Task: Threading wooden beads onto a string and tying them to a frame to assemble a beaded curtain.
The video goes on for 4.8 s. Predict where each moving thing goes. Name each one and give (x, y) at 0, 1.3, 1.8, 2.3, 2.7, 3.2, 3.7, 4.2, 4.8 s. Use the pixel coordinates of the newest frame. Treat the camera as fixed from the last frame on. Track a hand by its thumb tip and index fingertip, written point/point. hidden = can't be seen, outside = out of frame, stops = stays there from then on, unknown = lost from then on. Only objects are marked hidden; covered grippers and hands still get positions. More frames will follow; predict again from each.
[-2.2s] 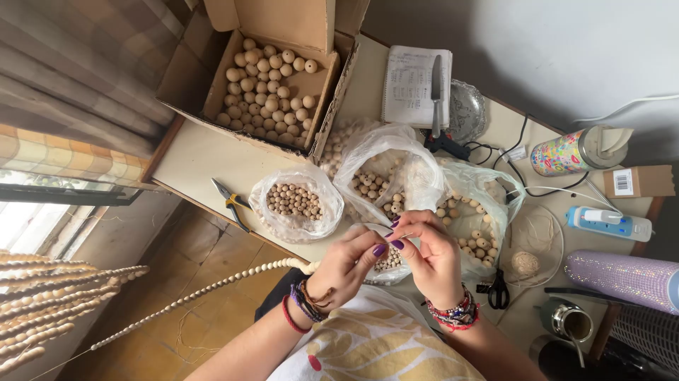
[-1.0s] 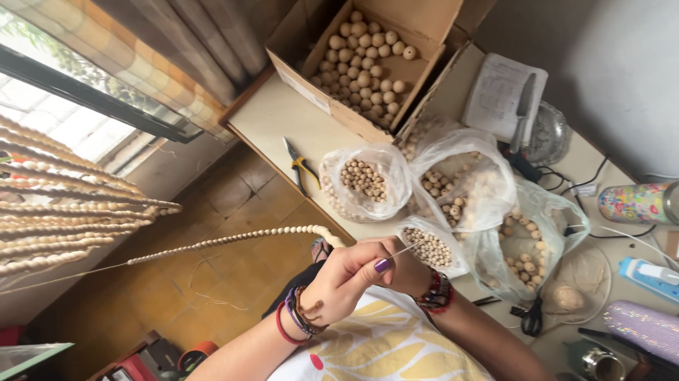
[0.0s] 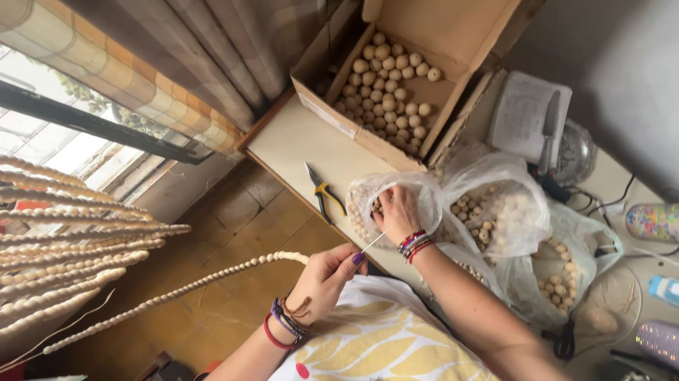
string of wooden beads with needle: (191, 287) (209, 283) (221, 276) (195, 268) (204, 290) (208, 280) (200, 272) (215, 287) (211, 280)
handful of medium wooden beads: hidden (407, 216) (396, 201) hidden hidden hidden (404, 209) (423, 227) (425, 227)
left hand: (361, 256)/(362, 276) (374, 251)/(378, 270) (372, 247)/(376, 262) (366, 251)/(371, 266) (364, 253)/(370, 267) (371, 251)/(374, 266) (369, 251)/(374, 266) (383, 256)/(385, 271) (389, 254)/(392, 268)
right hand: (377, 214)/(381, 196) (407, 201)/(397, 205) (388, 199)/(385, 192) (371, 220)/(374, 207) (377, 211)/(372, 205) (381, 210)/(375, 205) (406, 202)/(389, 197) (418, 220)/(410, 223) (416, 232)/(412, 231)

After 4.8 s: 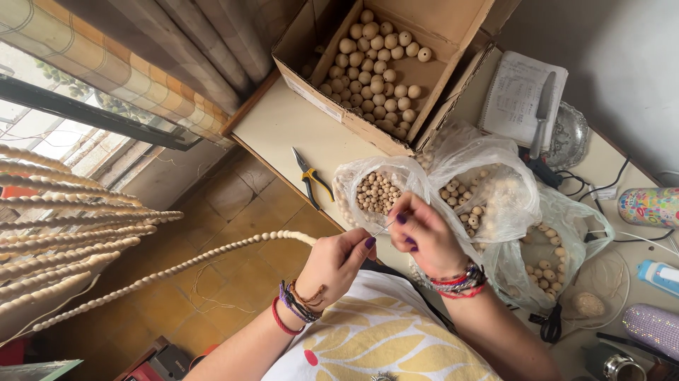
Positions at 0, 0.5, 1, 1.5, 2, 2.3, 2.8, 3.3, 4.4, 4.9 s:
handful of medium wooden beads: (408, 211) (410, 211) (407, 211) (407, 211) (408, 210) (408, 210) (407, 203) (378, 223) (386, 229) (378, 238)
left hand: (370, 238)/(373, 253) (365, 237)/(369, 253) (363, 241)/(365, 256) (369, 243)/(372, 258) (365, 233)/(370, 247) (366, 237)/(370, 250) (363, 237)/(367, 250) (365, 234)/(369, 249) (369, 243)/(373, 257) (379, 244)/(384, 215)
right hand: (398, 216)/(394, 216) (407, 204)/(381, 197) (407, 201)/(378, 200) (393, 218)/(365, 220) (409, 199)/(391, 194) (408, 206)/(399, 201) (411, 204)/(397, 198) (416, 203)/(388, 194) (401, 224)/(397, 193) (395, 226)/(392, 227)

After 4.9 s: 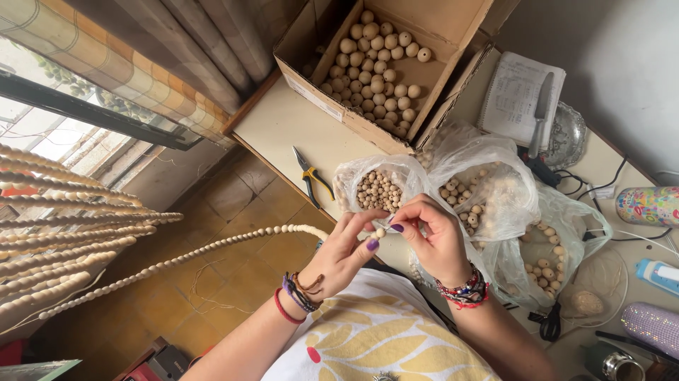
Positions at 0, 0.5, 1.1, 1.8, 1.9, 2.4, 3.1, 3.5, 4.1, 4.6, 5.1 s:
string of wooden beads with needle: (191, 252) (189, 269) (192, 259) (181, 256) (180, 257) (177, 270) (177, 249) (174, 260) (172, 265) (176, 255) (180, 267)
handful of medium wooden beads: hidden hidden hidden hidden hidden hidden hidden hidden hidden (394, 198) (424, 210)
left hand: (379, 239)/(385, 210) (377, 239)/(380, 250) (362, 226)/(373, 229) (347, 222)/(358, 232) (346, 222)/(357, 232) (346, 223)/(356, 236) (347, 222)/(357, 234) (345, 221)/(355, 233) (348, 224)/(357, 234) (357, 226)/(365, 234) (367, 236)/(373, 246)
right hand: (396, 220)/(393, 222) (399, 218)/(396, 222) (385, 199)/(379, 193) (372, 196)/(368, 189) (372, 197)/(369, 191) (382, 192)/(376, 188) (365, 199)/(370, 192) (370, 189)/(371, 186) (363, 194)/(366, 190) (399, 200)/(392, 187) (418, 220)/(395, 200)

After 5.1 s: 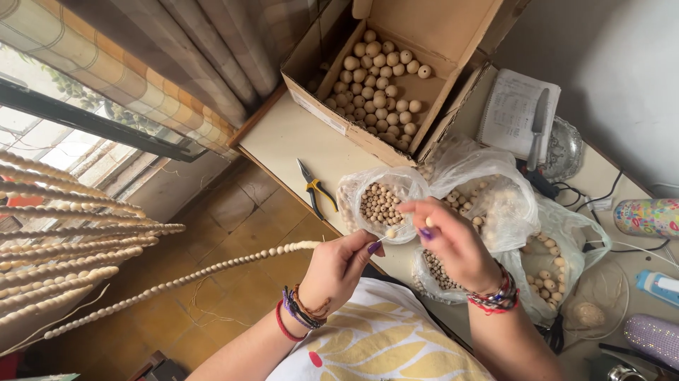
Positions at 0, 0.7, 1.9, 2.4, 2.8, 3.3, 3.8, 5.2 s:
string of wooden beads with needle: (191, 277) (190, 275) (194, 285) (193, 267) (196, 273) (206, 284) (203, 278) (245, 289)
handful of medium wooden beads: (429, 221) (422, 227) (417, 220) (397, 230) (391, 239) hidden hidden hidden
left hand: (373, 246)/(379, 256) (375, 250)/(382, 257) (378, 247)/(381, 257) (377, 244)/(381, 256) (381, 247)/(384, 257) (389, 250)/(395, 263) (380, 246)/(381, 262) (418, 287)/(411, 288)
right hand: (422, 230)/(400, 211) (426, 229)/(413, 226) (419, 207)/(405, 208) (405, 219)/(386, 209) (403, 227)/(401, 228) (420, 234)/(414, 237) (424, 218)/(427, 202) (449, 285)/(444, 283)

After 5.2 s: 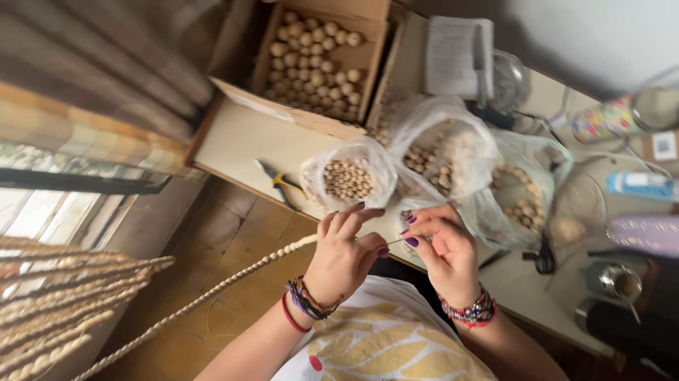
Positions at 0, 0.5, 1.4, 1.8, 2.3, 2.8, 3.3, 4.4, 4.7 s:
string of wooden beads with needle: (212, 293) (259, 280) (266, 290) (266, 294) (261, 298) (272, 274) (284, 286) (283, 275) (282, 287)
handful of small wooden beads: hidden hidden hidden hidden (439, 214) (471, 214) (488, 214) (479, 230) (479, 219)
left hand: (385, 246)/(379, 249) (434, 250)/(435, 264) (427, 250)/(434, 263) (425, 248)/(430, 261) (423, 239)/(429, 253) (441, 244)/(443, 259) (455, 244)/(456, 260) (457, 247)/(459, 261) (450, 242)/(453, 257)
right hand: (411, 235)/(407, 235) (466, 237)/(458, 236) (423, 244)/(416, 227) (433, 226)/(423, 217) (437, 201)/(429, 200) (474, 209)/(467, 210) (490, 211)/(489, 210) (475, 235)/(481, 224) (481, 215)/(461, 208)

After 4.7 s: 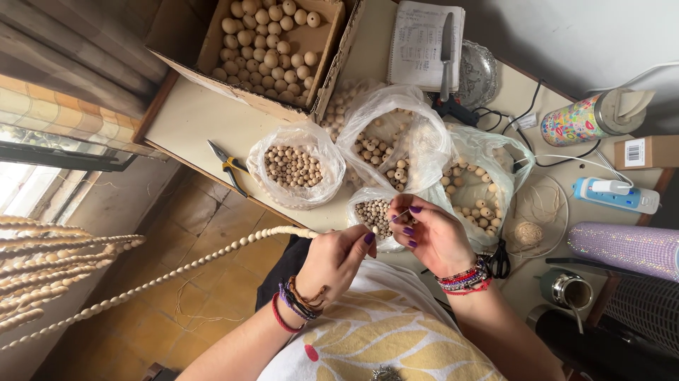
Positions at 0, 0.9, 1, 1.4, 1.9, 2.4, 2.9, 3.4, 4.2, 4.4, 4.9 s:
handful of small wooden beads: (411, 216) (415, 209) (415, 208) (417, 205) (392, 218) (402, 213) (411, 208) stops
right hand: (412, 212)/(394, 203) (412, 203)/(400, 201) (417, 202)/(401, 204) (423, 207)/(409, 200) (405, 220)/(392, 209) (411, 196)/(393, 208) (414, 208)/(401, 202) (410, 216)/(404, 210) (416, 201)/(391, 199) (414, 209)/(389, 196) (418, 199)/(415, 202)

